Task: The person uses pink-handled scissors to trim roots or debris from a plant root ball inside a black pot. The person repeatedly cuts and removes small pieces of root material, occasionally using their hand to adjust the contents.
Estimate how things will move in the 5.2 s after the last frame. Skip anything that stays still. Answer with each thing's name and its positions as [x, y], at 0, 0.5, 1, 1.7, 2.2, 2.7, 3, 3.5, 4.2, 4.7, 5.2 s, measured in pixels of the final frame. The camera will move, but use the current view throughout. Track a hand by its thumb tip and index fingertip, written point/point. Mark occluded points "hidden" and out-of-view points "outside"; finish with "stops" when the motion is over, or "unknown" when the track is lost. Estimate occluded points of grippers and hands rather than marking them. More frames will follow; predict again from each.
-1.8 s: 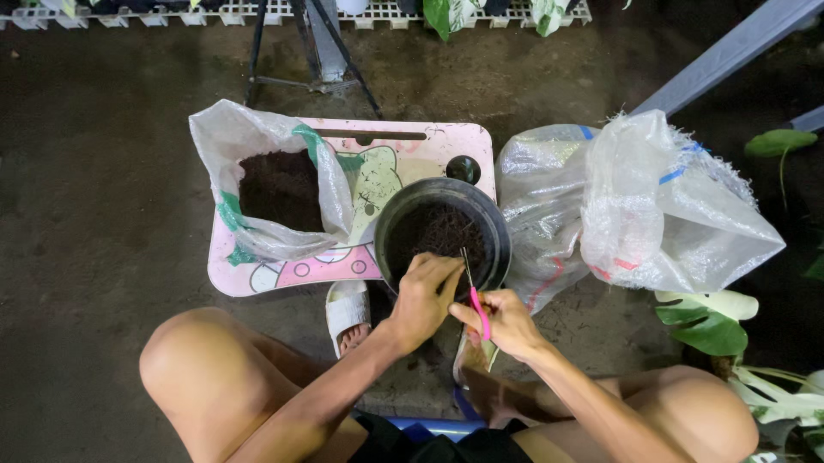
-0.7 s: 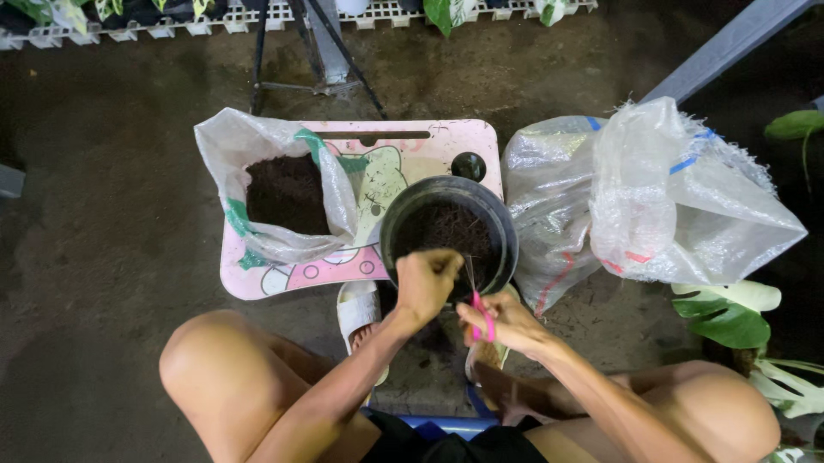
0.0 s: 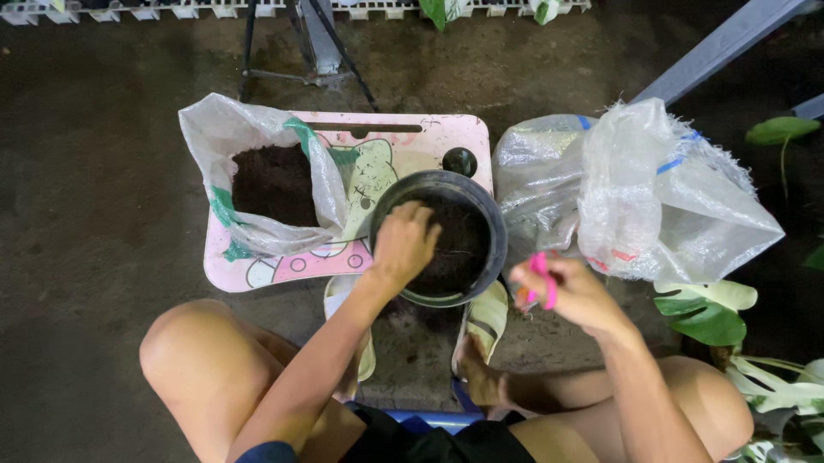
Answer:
pink-handled scissors: [541, 270] [565, 257] [563, 255] [552, 255] [539, 259] [535, 261] [529, 264] [523, 272] [509, 278] stops
left hand: [439, 227]/[431, 211] [473, 215]/[468, 213] [466, 228]/[436, 198] [446, 208]/[445, 199] [465, 198]/[456, 203] [463, 198]/[460, 214] [465, 198]/[442, 209] [445, 211]/[438, 193] [435, 203]/[433, 222] [438, 210]/[443, 218] [441, 216]/[438, 232]
right hand: [516, 274]/[516, 289] [540, 267]/[535, 269] [538, 265]/[539, 269] [524, 267]/[532, 265] [512, 274]/[525, 275] [510, 277]/[524, 274] [506, 286]/[527, 283] [507, 298]/[522, 286] [490, 304]/[510, 291] [490, 304]/[507, 291] [487, 304]/[497, 294]

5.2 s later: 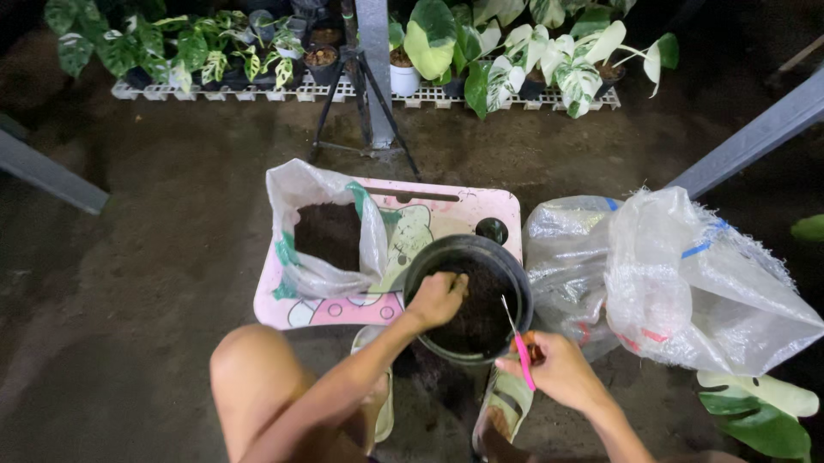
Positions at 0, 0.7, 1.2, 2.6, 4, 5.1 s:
pink-handled scissors: [519, 342] [503, 336] [499, 338] [485, 326] [486, 337] [483, 339]
clump of dark roots and soil: [458, 286] [467, 284] [474, 296] [455, 299] [471, 306] [470, 309]
left hand: [464, 278]/[460, 293] [474, 282]/[477, 276] [475, 290]/[479, 284] [457, 288]/[461, 285] [471, 300]/[475, 296] [469, 298]/[468, 301]
right hand: [500, 367]/[512, 359] [483, 354]/[490, 349] [479, 351]/[487, 353] [465, 328]/[472, 348] [464, 345]/[470, 360] [464, 352]/[470, 356]

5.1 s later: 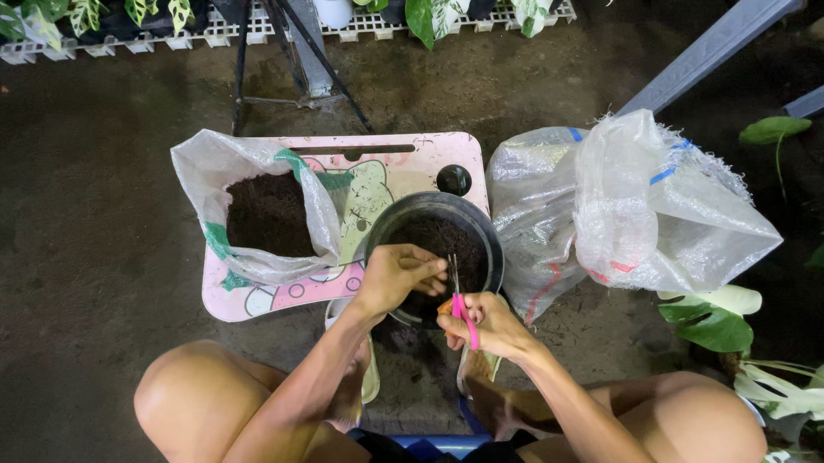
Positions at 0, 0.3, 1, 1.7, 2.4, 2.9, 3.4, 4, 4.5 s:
pink-handled scissors: [460, 302] [457, 303] [508, 276] [510, 280] [502, 294] [476, 297] [463, 295] stops
clump of dark roots and soil: [442, 273] [439, 276] hidden hidden hidden [433, 244] [429, 248] [430, 263] [430, 268]
left hand: [439, 262]/[439, 265] [439, 267]/[438, 270] [411, 282]/[410, 257] [434, 249]/[428, 230] [443, 237]/[425, 244] [430, 238]/[432, 238] [442, 241]/[437, 233] [444, 262]/[437, 267] [443, 268]/[439, 274]
right hand: [441, 320]/[447, 321] [438, 320]/[452, 327] [494, 277]/[484, 294] [489, 286]/[484, 297] [477, 300]/[481, 304] [456, 317]/[465, 315] [445, 309]/[448, 306] [440, 309]/[452, 308] [439, 314]/[456, 314]

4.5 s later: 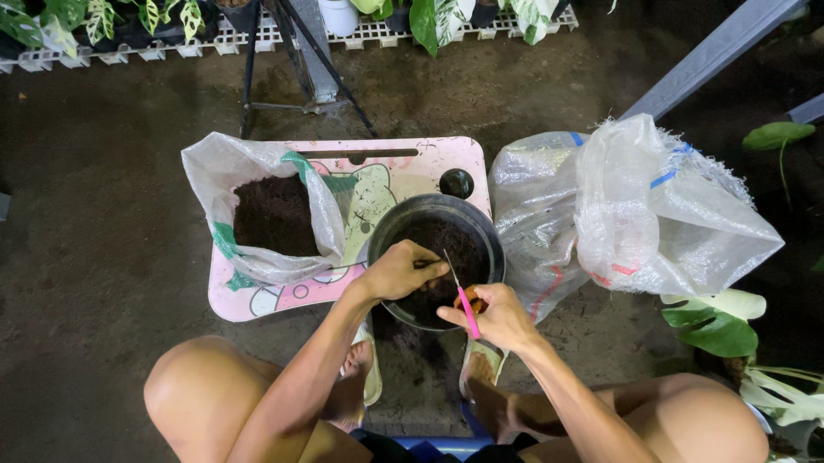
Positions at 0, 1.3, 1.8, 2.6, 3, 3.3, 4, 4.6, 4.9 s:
clump of dark roots and soil: [434, 269] [436, 269] [431, 274] [425, 252] [430, 257] [436, 267] [432, 266] [420, 253] [435, 266]
left hand: [446, 269]/[443, 275] [446, 269]/[439, 262] [440, 278]/[434, 275] [438, 257]/[425, 226] [438, 253]/[438, 244] [444, 268]/[443, 261] [440, 265]/[437, 261] [426, 253]/[429, 237] [441, 265]/[439, 258]

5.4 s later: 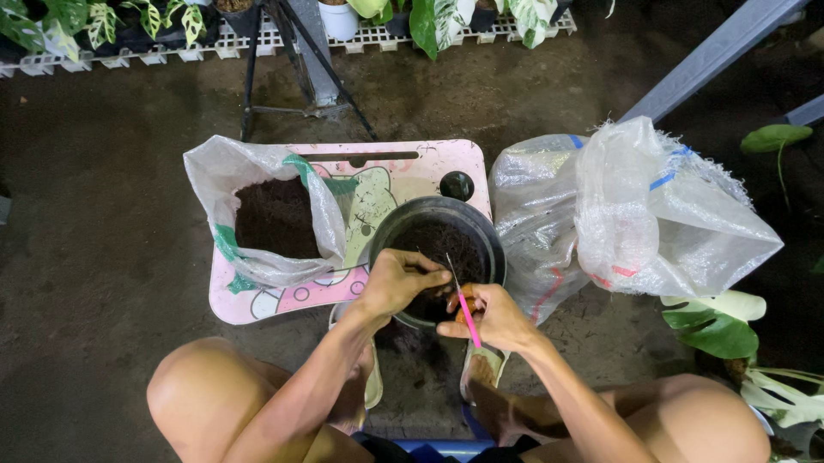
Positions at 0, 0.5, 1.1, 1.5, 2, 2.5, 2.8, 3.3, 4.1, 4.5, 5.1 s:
pink-handled scissors: [463, 302] [458, 304] [462, 297] [460, 300] [462, 296] [461, 294] [462, 296] [459, 297] [463, 299] [459, 300] [500, 289]
clump of dark roots and soil: [439, 275] [432, 277] [428, 258] [436, 263] [437, 266] [439, 274] [437, 272] [433, 272] [425, 259] [442, 268] [413, 260]
left hand: [444, 277]/[443, 274] [436, 281]/[433, 276] [432, 255]/[428, 237] [438, 255]/[438, 247] [441, 259]/[441, 255] [445, 267]/[446, 265] [444, 270]/[443, 267] [440, 270]/[438, 268] [429, 253]/[431, 244] [442, 266]/[444, 258] [416, 259]/[414, 250]
right hand: [442, 330]/[454, 314] [436, 333]/[450, 320] [438, 312]/[445, 311] [434, 319]/[444, 312] [439, 321]/[453, 310] [440, 319]/[457, 309] [441, 319]/[459, 317] [441, 319]/[458, 318] [440, 316]/[448, 315] [437, 321]/[444, 314] [473, 293]/[474, 293]

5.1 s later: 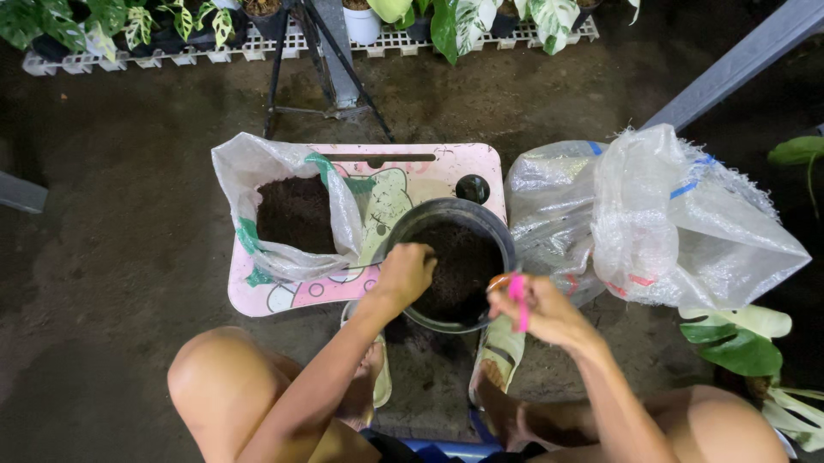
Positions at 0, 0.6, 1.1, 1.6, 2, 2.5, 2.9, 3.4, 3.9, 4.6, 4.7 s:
pink-handled scissors: [518, 293] [549, 287] [544, 291] [552, 289] [550, 291] [556, 292] [555, 292] [554, 294] [549, 295] [535, 297] [534, 298]
clump of dark roots and soil: [430, 262] hidden hidden [458, 235] [462, 233] [459, 225] [448, 223] [453, 242] [457, 259] stops
left hand: [434, 261]/[432, 253] [480, 245]/[463, 234] [483, 265]/[464, 246] [477, 245]/[473, 225] [477, 247]/[454, 211] [480, 233]/[468, 213] [471, 224]/[461, 210] [462, 258]/[455, 248] [473, 243]/[468, 240] [477, 242]/[467, 258] [478, 251]/[470, 262]
right hand: [490, 296]/[491, 296] [518, 299]/[530, 282] [518, 306]/[533, 295] [525, 305]/[549, 307] [524, 306]/[550, 308] [529, 308]/[556, 309] [528, 307]/[556, 308] [525, 308]/[554, 309] [521, 309]/[549, 313] [513, 316]/[532, 308] [514, 320]/[528, 303]

